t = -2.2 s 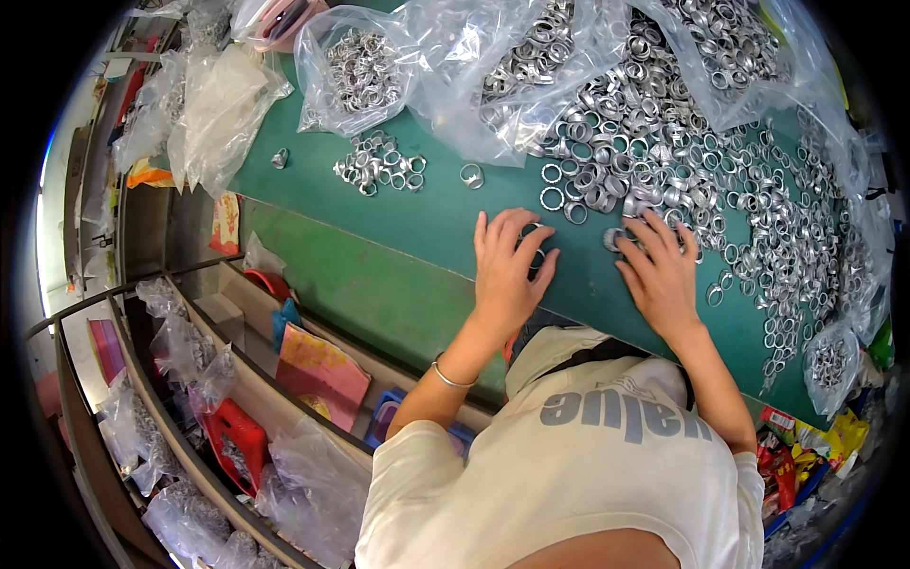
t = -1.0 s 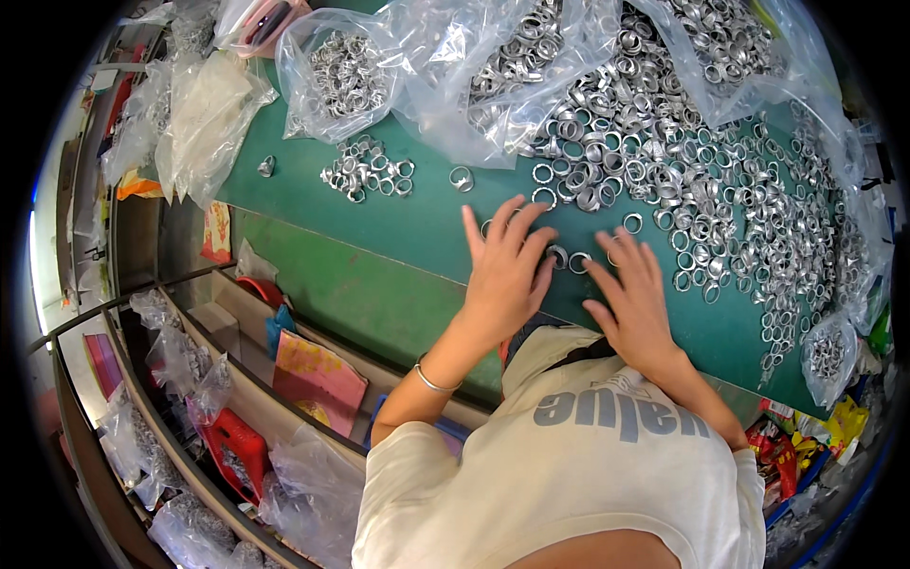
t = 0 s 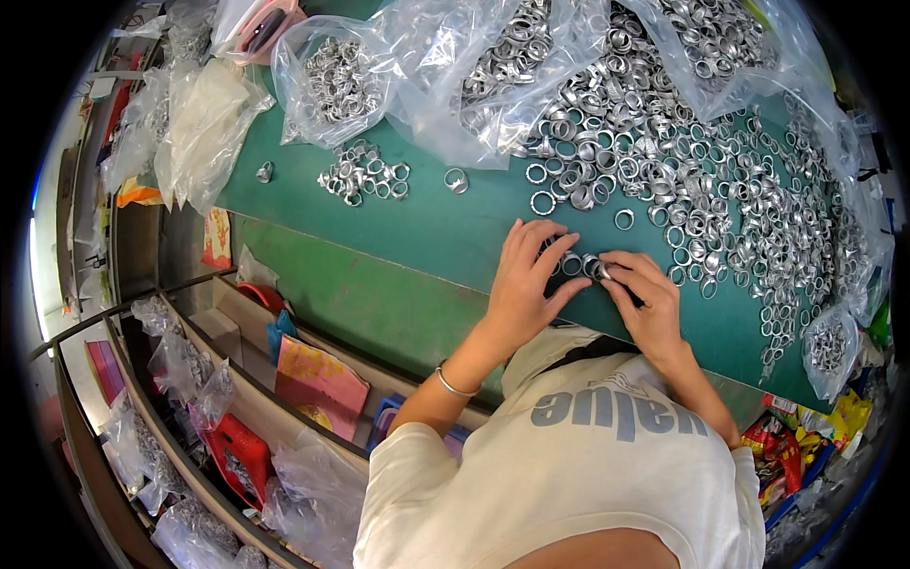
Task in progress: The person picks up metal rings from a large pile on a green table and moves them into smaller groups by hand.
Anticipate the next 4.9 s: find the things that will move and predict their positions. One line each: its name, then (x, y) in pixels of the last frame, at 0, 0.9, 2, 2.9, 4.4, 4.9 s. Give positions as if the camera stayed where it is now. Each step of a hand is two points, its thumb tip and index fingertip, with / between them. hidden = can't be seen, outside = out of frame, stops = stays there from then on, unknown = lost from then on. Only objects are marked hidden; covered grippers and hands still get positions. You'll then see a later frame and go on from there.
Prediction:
silver metal ring: (624, 219) (624, 219) (624, 219) (604, 252) hidden hidden
silver metal ring: hidden hidden hidden (633, 243) (621, 268) (621, 268)
left hand: (580, 281)/(573, 239) (561, 273)/(570, 249) (589, 298)/(598, 248) (597, 285)/(601, 252) (588, 210)/(600, 181) (547, 216)/(561, 181)
right hand: (609, 281)/(613, 273) (686, 299)/(708, 281) (639, 279)/(644, 265) (638, 262)/(643, 234) (645, 241)/(648, 220) (639, 244)/(634, 227)

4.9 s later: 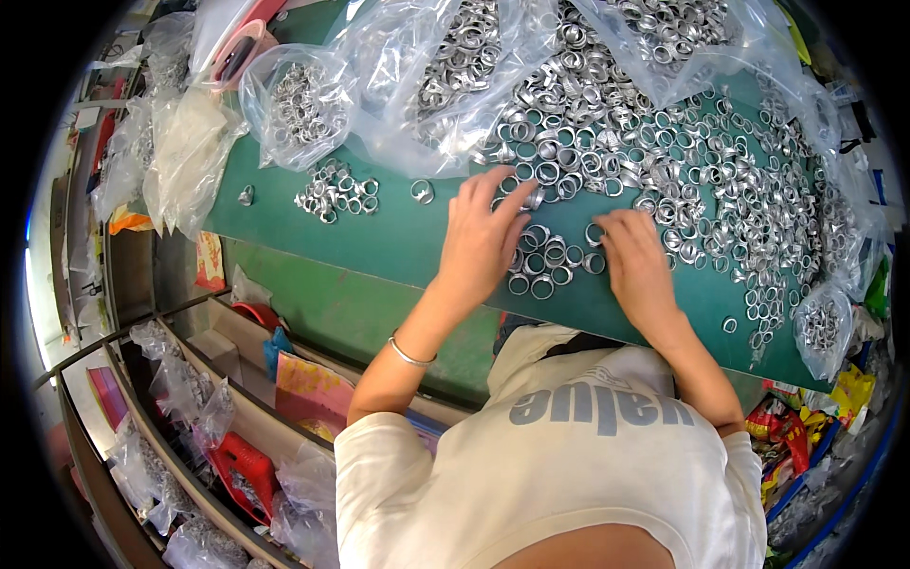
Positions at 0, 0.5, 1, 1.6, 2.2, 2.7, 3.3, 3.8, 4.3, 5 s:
bunch of silver rings: (550, 259) (550, 259) (550, 259) (550, 259) (562, 259) (559, 258) (575, 262) (583, 260) (565, 267) (571, 314)
left hand: (515, 218)/(525, 182) (511, 225)/(526, 195) (514, 193)/(521, 167) (519, 214)/(530, 198) (539, 259)/(552, 224) (544, 242)/(549, 201) (543, 250)/(563, 213) (569, 235)/(587, 200) (537, 306)/(577, 320) (555, 285)/(604, 301)
right hand: (610, 238)/(603, 221) (577, 197)/(563, 176) (594, 211)/(585, 182) (590, 254)/(593, 240) (582, 260)/(575, 224) (576, 245)/(566, 198) (621, 302)/(622, 268) (618, 285)/(623, 242) (564, 303)/(558, 239) (576, 349)/(565, 315)

